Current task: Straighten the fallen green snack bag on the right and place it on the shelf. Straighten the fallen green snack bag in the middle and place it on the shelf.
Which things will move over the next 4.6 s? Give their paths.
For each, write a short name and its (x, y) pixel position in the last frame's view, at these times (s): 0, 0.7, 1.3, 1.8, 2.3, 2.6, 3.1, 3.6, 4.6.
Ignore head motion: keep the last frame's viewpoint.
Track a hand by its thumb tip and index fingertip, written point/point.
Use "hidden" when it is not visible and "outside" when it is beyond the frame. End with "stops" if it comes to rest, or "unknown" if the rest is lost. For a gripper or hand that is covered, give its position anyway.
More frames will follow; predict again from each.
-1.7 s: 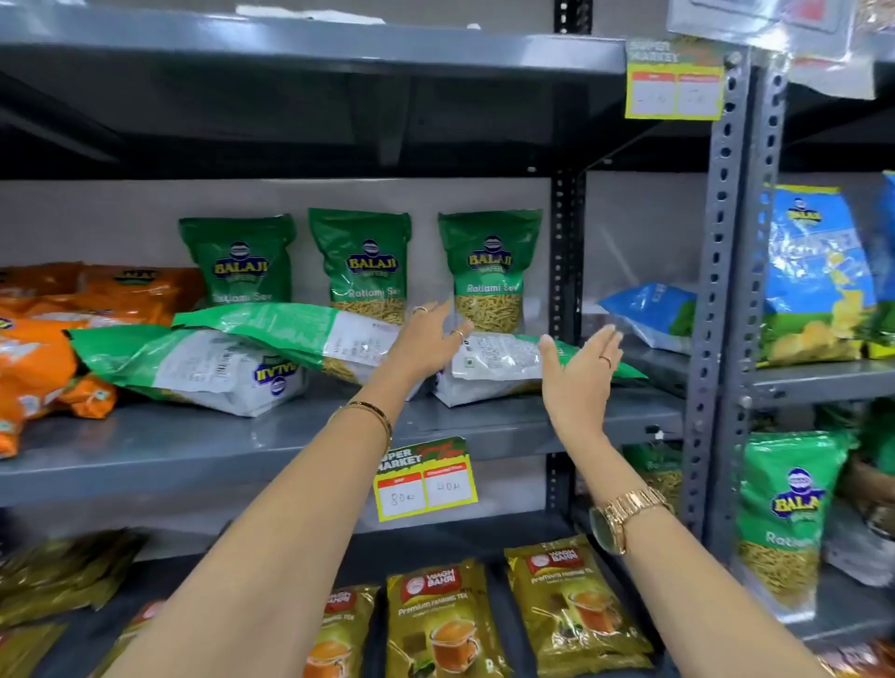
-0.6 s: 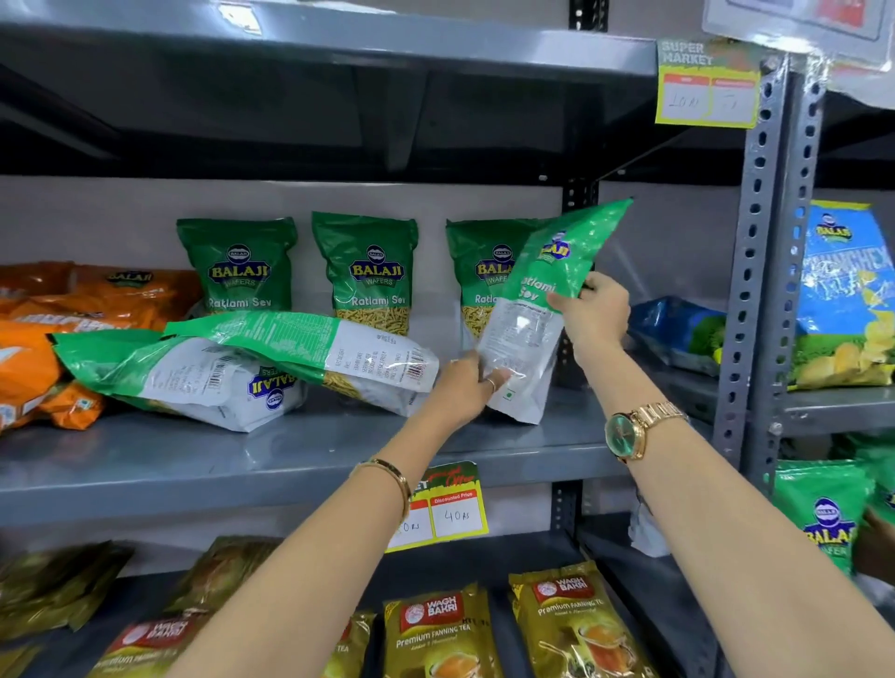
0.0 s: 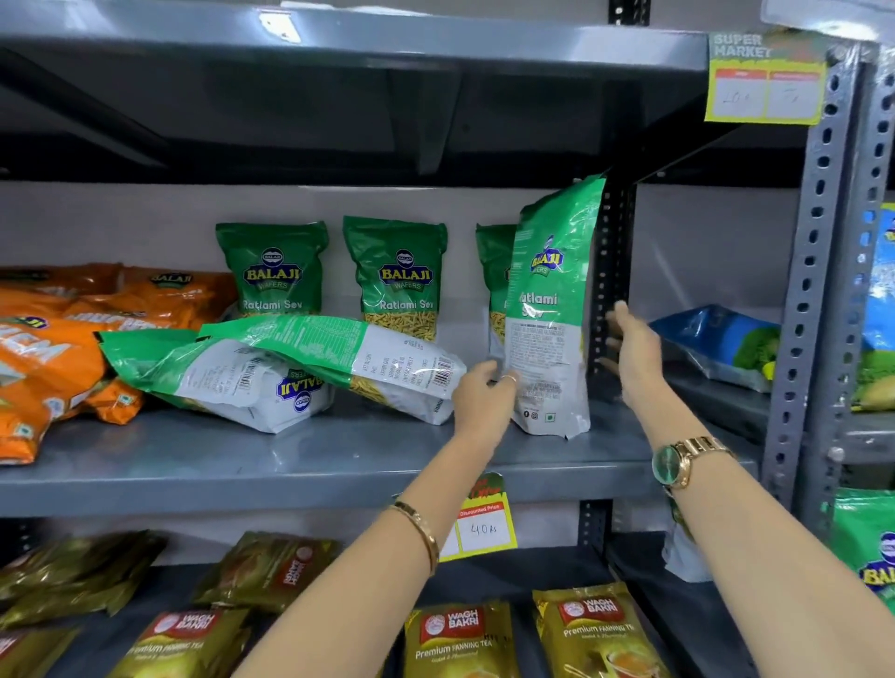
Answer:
green Balaji snack bag: (554, 308) (552, 301) (558, 304) (571, 305) (583, 304) stops
green Balaji snack bag: (350, 359) (350, 359) (350, 359) (350, 359) (350, 359) (350, 359) (345, 360) (333, 351) (404, 309)
left hand: (515, 370)/(501, 361) (560, 400)/(531, 370) (523, 384)/(504, 385) (535, 404)/(513, 402) (534, 402)/(520, 394) (425, 353)/(415, 343) (312, 342)/(272, 325) (334, 349)/(257, 339) (384, 288)/(358, 224)
right hand: (612, 298)/(595, 314) (583, 331)/(562, 342) (603, 327)/(600, 350) (608, 335)/(608, 364) (633, 347)/(629, 368) (578, 331)/(576, 321) (401, 340)/(416, 304) (374, 387)/(409, 335) (380, 395)/(428, 359)

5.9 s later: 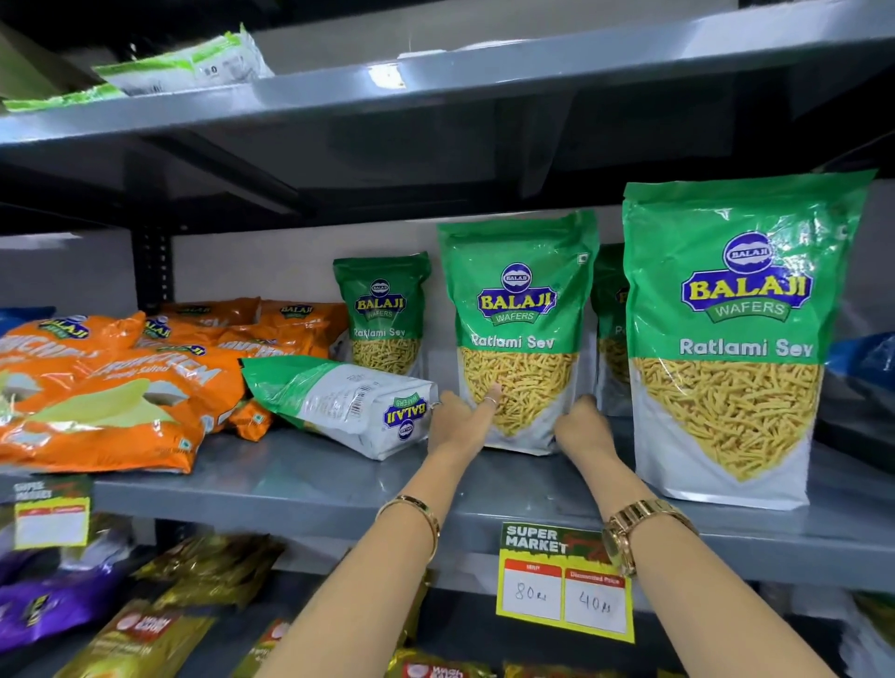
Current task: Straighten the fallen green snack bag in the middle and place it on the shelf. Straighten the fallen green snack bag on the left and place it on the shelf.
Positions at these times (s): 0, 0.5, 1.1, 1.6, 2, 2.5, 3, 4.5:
green Balaji snack bag: (343, 403) (343, 403) (343, 403) (343, 403) (343, 403) (323, 401) (328, 399) (343, 341)
left hand: (498, 385)/(460, 402) (498, 402)/(460, 410) (496, 420)/(451, 424) (451, 413)/(448, 445) (332, 387)/(302, 375) (298, 387)/(278, 407) (329, 384)/(304, 404) (310, 345)/(351, 367)
right hand: (575, 421)/(582, 410) (569, 425)/(568, 396) (573, 445)/(565, 427) (589, 437)/(589, 399) (474, 386)/(460, 356) (359, 379)/(390, 349) (356, 386)/(388, 377) (342, 405)/(369, 381)

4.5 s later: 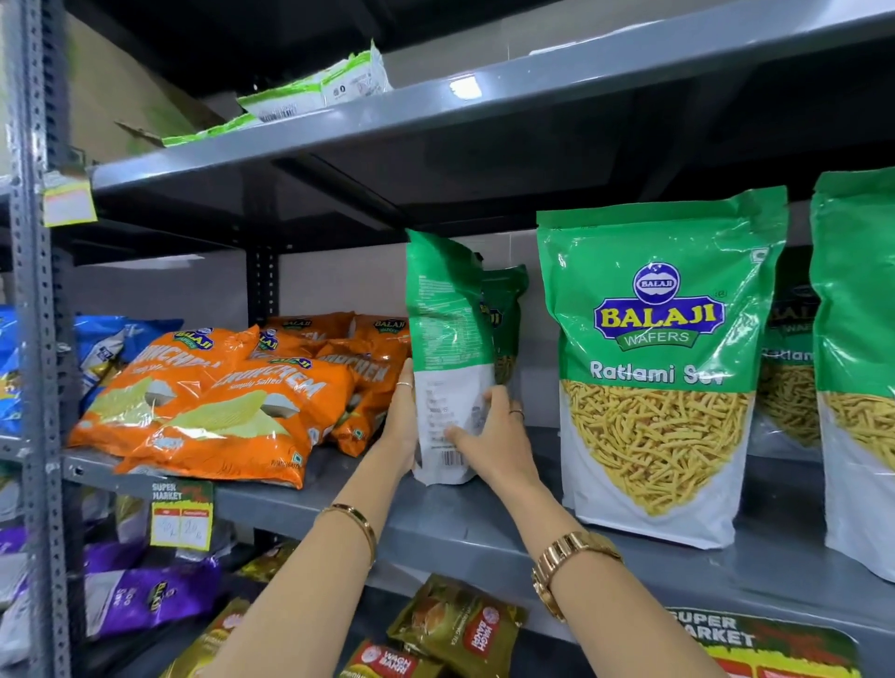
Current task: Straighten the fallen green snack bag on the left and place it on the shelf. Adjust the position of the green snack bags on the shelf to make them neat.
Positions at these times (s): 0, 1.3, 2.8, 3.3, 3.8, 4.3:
green Balaji snack bag: (450, 359) (449, 354) (414, 361) stops
left hand: (415, 363)/(457, 387) (448, 391)/(414, 401) (463, 463)/(352, 396) (456, 465)/(355, 396) (469, 462)/(342, 393) (627, 468)/(513, 375)
right hand: (448, 428)/(475, 403) (495, 427)/(497, 431) (415, 342)/(452, 337) (469, 222)/(485, 227) (505, 184)/(500, 147) (678, 202)/(677, 165)

